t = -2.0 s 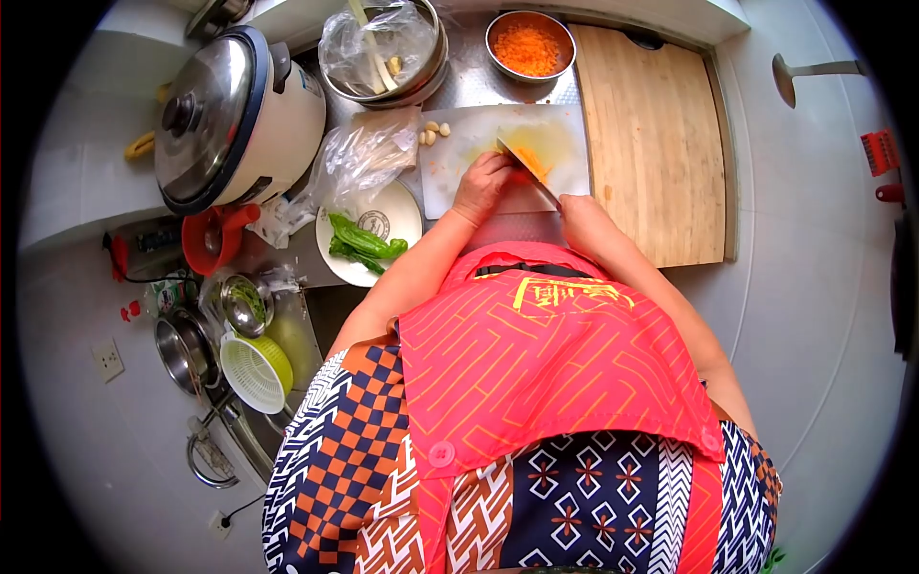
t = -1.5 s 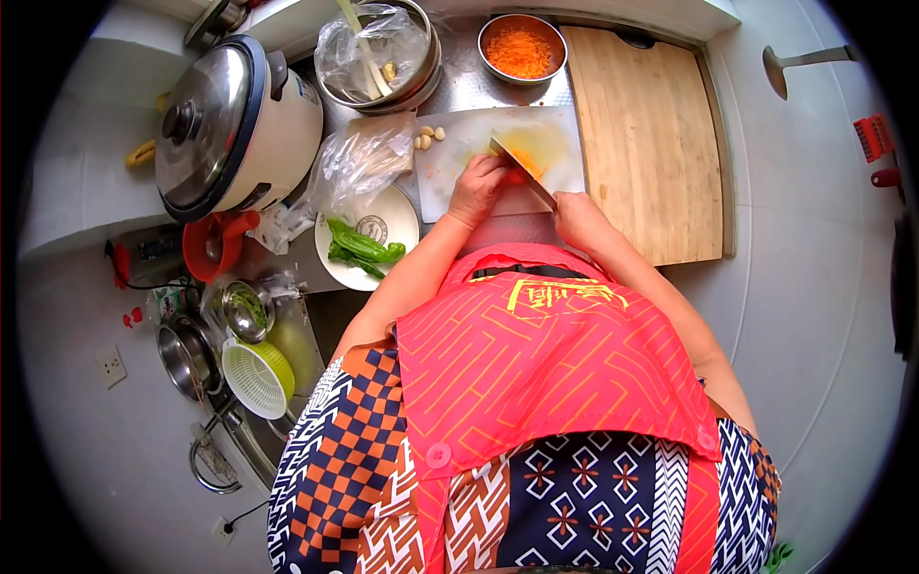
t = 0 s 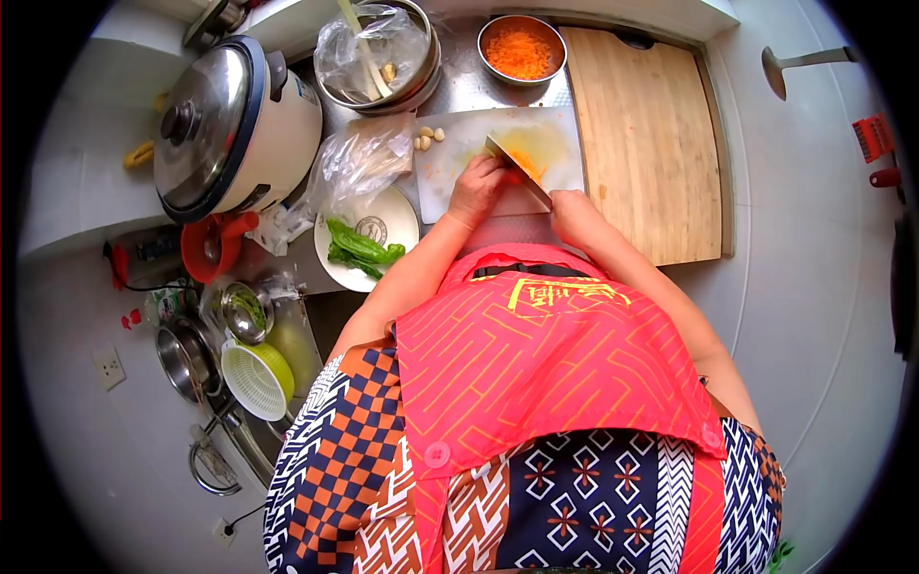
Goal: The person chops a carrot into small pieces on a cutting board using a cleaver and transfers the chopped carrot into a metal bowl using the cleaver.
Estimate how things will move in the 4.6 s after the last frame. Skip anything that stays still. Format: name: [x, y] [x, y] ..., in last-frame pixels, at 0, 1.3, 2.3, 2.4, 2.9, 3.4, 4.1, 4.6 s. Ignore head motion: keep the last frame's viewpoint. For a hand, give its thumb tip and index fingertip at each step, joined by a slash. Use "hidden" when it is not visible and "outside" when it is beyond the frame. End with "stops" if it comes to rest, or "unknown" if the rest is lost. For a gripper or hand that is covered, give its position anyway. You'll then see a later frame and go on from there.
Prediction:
steel cleaver: [518, 168] [526, 177] [520, 189] [517, 190] [521, 191] [516, 183] stops
right hand: [559, 212]/[554, 211] [565, 222]/[562, 222] [552, 225]/[547, 223] [549, 223]/[545, 222] [552, 235]/[549, 230] [555, 227]/[549, 225] [560, 231]/[555, 233] [555, 224]/[548, 224]

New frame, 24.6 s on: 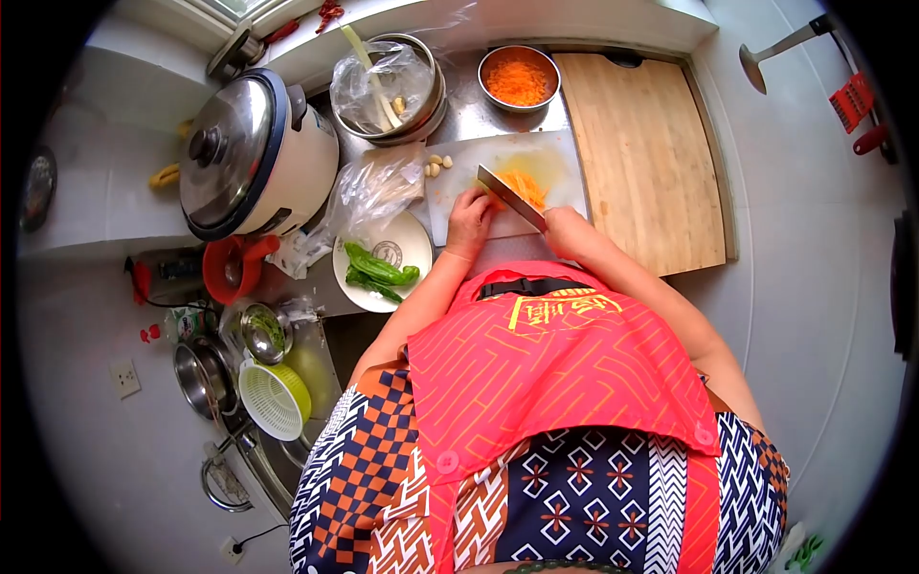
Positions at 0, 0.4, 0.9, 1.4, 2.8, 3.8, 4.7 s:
left hand: [490, 206]/[492, 199] [488, 207]/[493, 200] [490, 205]/[493, 201] [488, 206]/[491, 201] [488, 207]/[490, 202] [484, 205]/[486, 200] [458, 203]/[451, 178]

